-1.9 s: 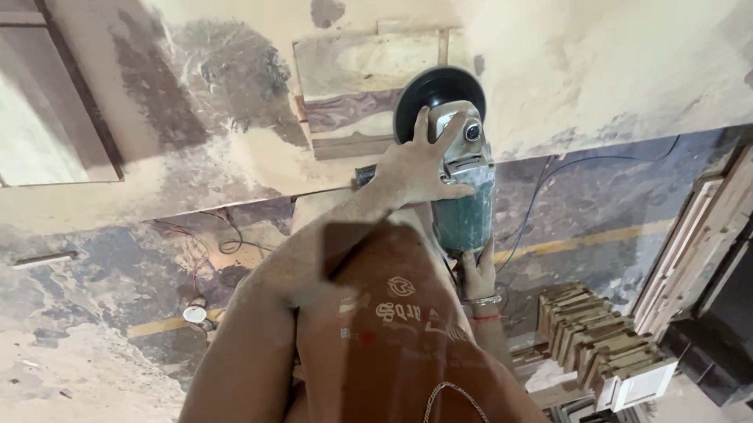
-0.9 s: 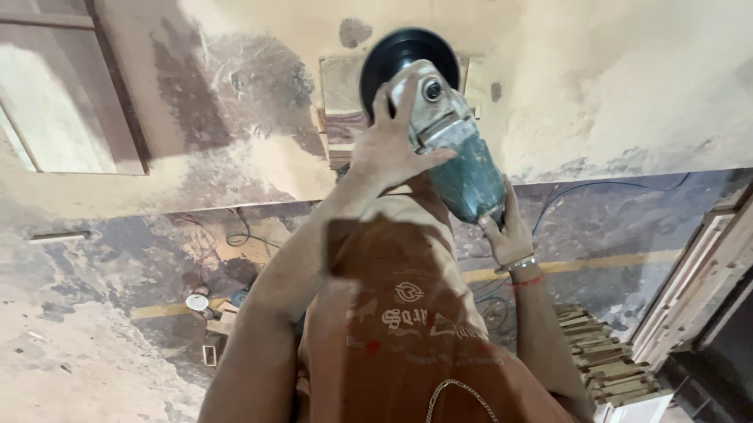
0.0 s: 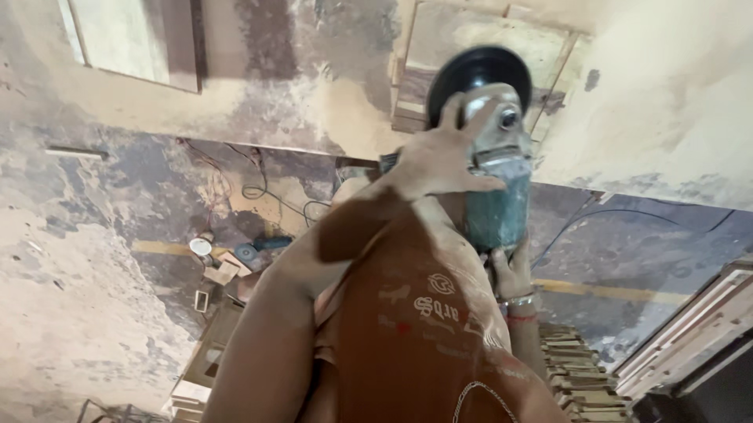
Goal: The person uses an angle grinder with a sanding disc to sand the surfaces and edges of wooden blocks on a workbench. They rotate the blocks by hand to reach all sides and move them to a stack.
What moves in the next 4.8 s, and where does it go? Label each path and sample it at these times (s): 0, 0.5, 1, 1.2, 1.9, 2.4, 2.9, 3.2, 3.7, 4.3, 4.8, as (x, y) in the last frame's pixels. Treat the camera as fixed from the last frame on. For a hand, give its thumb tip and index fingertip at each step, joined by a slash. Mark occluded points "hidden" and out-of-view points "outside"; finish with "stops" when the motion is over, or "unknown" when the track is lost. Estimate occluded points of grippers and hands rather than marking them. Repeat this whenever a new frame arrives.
green angle grinder with black sanding disc: (494, 150) (495, 161) (497, 148) (482, 155) (542, 176) (449, 129) (522, 140) (497, 149) (429, 127) (466, 128) (441, 149)
left hand: (496, 192)/(487, 99) (499, 203)/(486, 111) (495, 193)/(490, 104) (492, 191)/(469, 101) (553, 213)/(580, 124) (449, 164)/(427, 74) (520, 169)/(535, 71) (504, 179)/(529, 82) (423, 166)/(459, 64) (463, 157)/(484, 50) (434, 179)/(482, 89)
right hand: (495, 249)/(520, 226) (513, 256)/(532, 228) (513, 246)/(538, 221) (507, 247)/(536, 218) (522, 269)/(527, 252) (474, 225)/(512, 186) (510, 239)/(541, 215) (462, 245)/(502, 227) (410, 233)/(448, 207) (436, 225)/(474, 209) (388, 242)/(432, 231)

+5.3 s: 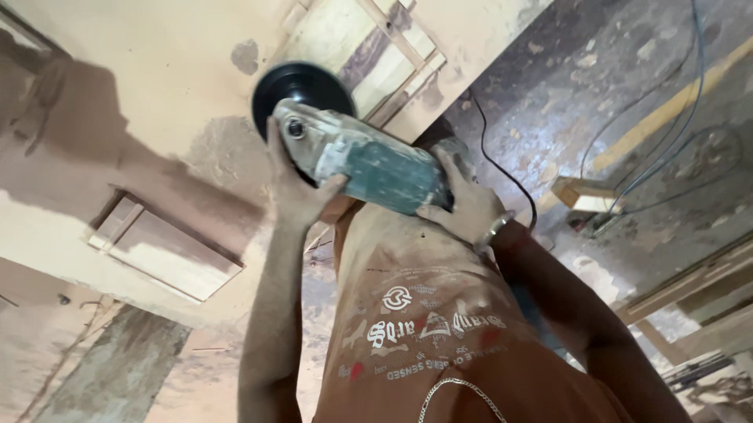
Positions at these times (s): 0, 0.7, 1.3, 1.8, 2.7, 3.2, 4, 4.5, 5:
green angle grinder with black sanding disc: (344, 148) (413, 91) (428, 107) (372, 97) (439, 96) (400, 117) (354, 116) (401, 58) (458, 76)
left hand: (351, 177)/(271, 116) (424, 121)/(338, 55) (435, 145)/(378, 61) (387, 132)/(304, 84) (441, 137)/(387, 44) (409, 150)/(328, 91) (375, 146)/(294, 93) (414, 95)/(324, 23) (459, 124)/(413, 22)
right hand: (420, 214)/(440, 146) (506, 171)/(526, 106) (495, 194)/(518, 143) (473, 158)/(485, 84) (503, 184)/(520, 148) (494, 183)/(507, 124) (457, 168)/(465, 109) (503, 135)/(512, 78) (526, 174)/(540, 145)

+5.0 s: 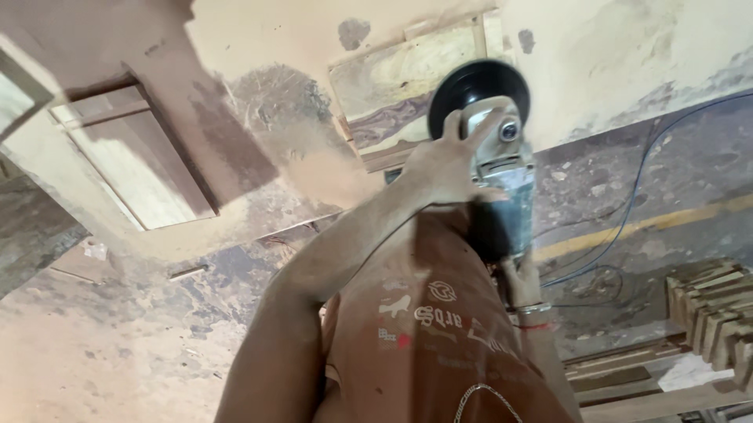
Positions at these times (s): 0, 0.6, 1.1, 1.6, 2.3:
green angle grinder with black sanding disc: (494, 160) (436, 120) (568, 111) (542, 132) (506, 29)
left hand: (500, 206)/(496, 109) (442, 152)/(383, 77) (593, 163)/(574, 48) (555, 188)/(526, 90) (461, 126)/(434, 78)
right hand: (505, 256)/(518, 236) (500, 196)/(526, 149) (604, 203)/(595, 199) (585, 216)/(590, 190) (601, 90)/(616, 45)

